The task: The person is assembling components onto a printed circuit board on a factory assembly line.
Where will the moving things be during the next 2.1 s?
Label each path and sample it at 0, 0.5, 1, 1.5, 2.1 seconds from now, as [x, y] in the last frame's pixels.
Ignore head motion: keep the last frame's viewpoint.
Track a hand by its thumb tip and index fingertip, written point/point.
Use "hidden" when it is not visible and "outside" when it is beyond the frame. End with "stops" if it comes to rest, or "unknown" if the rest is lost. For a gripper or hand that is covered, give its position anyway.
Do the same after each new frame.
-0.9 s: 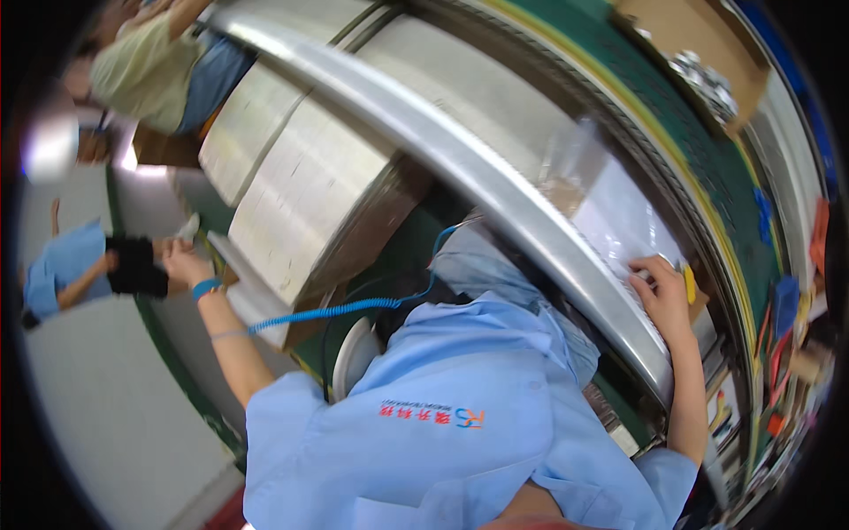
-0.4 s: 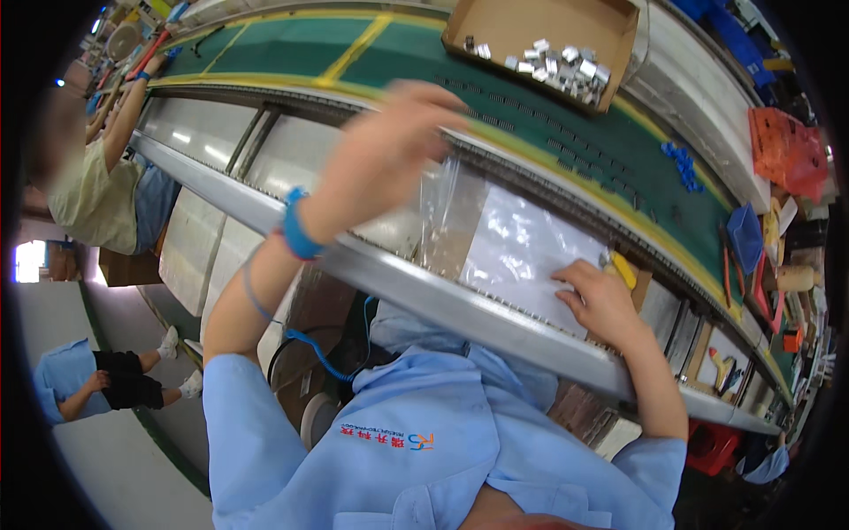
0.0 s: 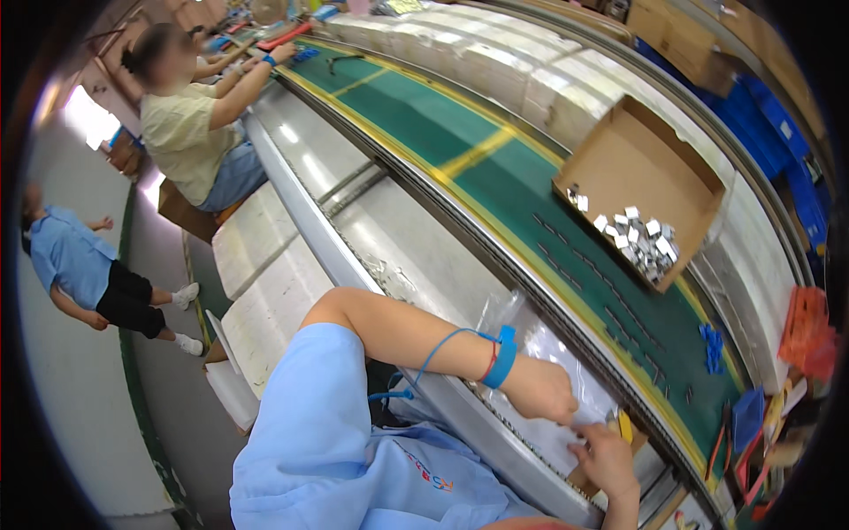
left hand: [549, 417]/[553, 409] [524, 401]/[528, 394] [523, 406]/[528, 395] stops

